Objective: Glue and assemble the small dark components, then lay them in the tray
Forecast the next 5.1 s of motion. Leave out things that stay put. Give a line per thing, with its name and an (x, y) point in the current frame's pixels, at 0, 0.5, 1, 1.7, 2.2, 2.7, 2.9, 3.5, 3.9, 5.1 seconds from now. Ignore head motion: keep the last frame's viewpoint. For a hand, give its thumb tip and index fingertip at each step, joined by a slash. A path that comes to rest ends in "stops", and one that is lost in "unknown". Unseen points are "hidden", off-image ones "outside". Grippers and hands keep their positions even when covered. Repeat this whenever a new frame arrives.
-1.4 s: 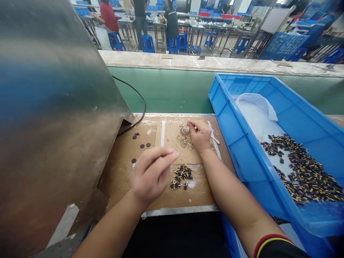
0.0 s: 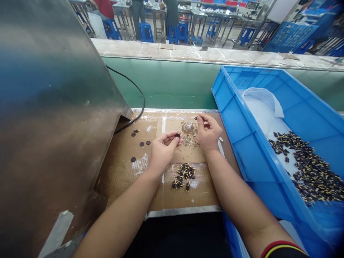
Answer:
small black and yellow figurine: (196, 118) (186, 132) (183, 134) (179, 134) (180, 136) (182, 135) (182, 136) (182, 136) (186, 132) (189, 122)
left hand: (181, 137)/(178, 133) (178, 135)/(176, 132) (173, 133)/(170, 132) (174, 134)/(173, 134) (177, 136)/(175, 135) (179, 138)/(179, 133) (178, 138)/(178, 132) (177, 137)/(178, 135) (176, 134)/(174, 133) (175, 133)/(176, 133)
right hand: (201, 118)/(199, 114) (189, 130)/(189, 128) (187, 134)/(185, 134) (182, 140)/(181, 134) (182, 142)/(180, 137) (186, 141)/(182, 136) (186, 140)/(182, 137) (186, 139)/(182, 137) (188, 136)/(186, 133) (193, 122)/(189, 119)

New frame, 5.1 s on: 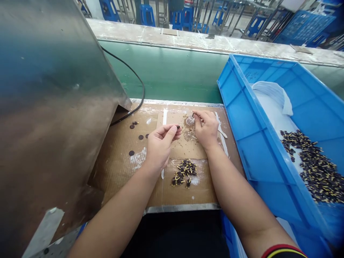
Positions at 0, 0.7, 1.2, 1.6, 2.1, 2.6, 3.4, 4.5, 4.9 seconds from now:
small black and yellow figurine: (193, 115) (212, 103) (186, 127) (190, 128) (184, 129) stops
left hand: (178, 127)/(178, 127) (176, 125)/(176, 126) (176, 125)/(175, 124) (179, 129)/(177, 128) (176, 128)/(173, 127) (177, 128)/(175, 127) (181, 131)/(178, 128) (179, 135)/(182, 130) (179, 136)/(183, 130)
right hand: (197, 116)/(192, 112) (216, 111)/(213, 103) (190, 128)/(189, 125) (193, 128)/(192, 127) (186, 136)/(185, 127) (185, 136)/(182, 128) (188, 136)/(182, 130) (187, 139)/(185, 136) (186, 139)/(185, 136)

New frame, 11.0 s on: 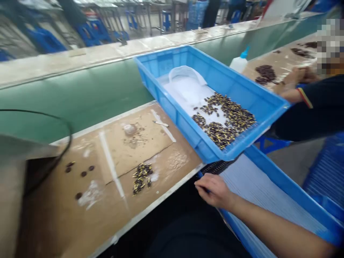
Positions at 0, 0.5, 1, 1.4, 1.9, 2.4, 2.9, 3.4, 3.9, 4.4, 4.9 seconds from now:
dark round disc base: hidden hidden hidden hidden (118, 144) (119, 142) (119, 143) (115, 143) (110, 143) (103, 143) (102, 143)
small black and yellow figurine: hidden hidden hidden (120, 117) (124, 122) (122, 123) (122, 123) (117, 118) (114, 131) (107, 144) (112, 137)
right hand: (198, 191)/(193, 188) (136, 171)/(133, 172) (126, 181)/(125, 184) (117, 115)/(123, 113) (124, 122)/(124, 120) (123, 124)/(123, 122) (122, 124)/(122, 122) (118, 118)/(118, 115) (113, 129)/(114, 123) (107, 143)/(111, 141) (110, 136)/(116, 134)

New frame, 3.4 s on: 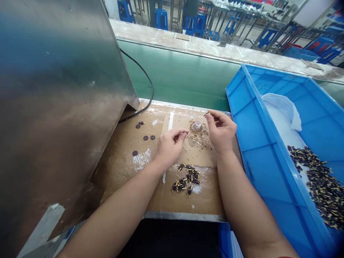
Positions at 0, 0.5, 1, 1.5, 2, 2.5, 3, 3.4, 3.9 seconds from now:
small black and yellow figurine: (206, 115) (207, 128) (194, 135) (204, 133) (204, 136) (198, 136) (193, 134) stops
left hand: (185, 135)/(188, 133) (187, 133)/(185, 127) (185, 133)/(187, 128) (189, 136)/(191, 130) (187, 132)/(184, 129) (186, 132)/(183, 131) (186, 133)/(182, 132) (188, 134)/(184, 132) (191, 136)/(186, 133)
right hand: (210, 116)/(209, 112) (209, 127)/(209, 120) (198, 136)/(196, 134) (207, 132)/(207, 132) (208, 134)/(207, 133) (201, 136)/(200, 135) (196, 140)/(195, 132) (196, 139)/(194, 133) (197, 141)/(193, 134)

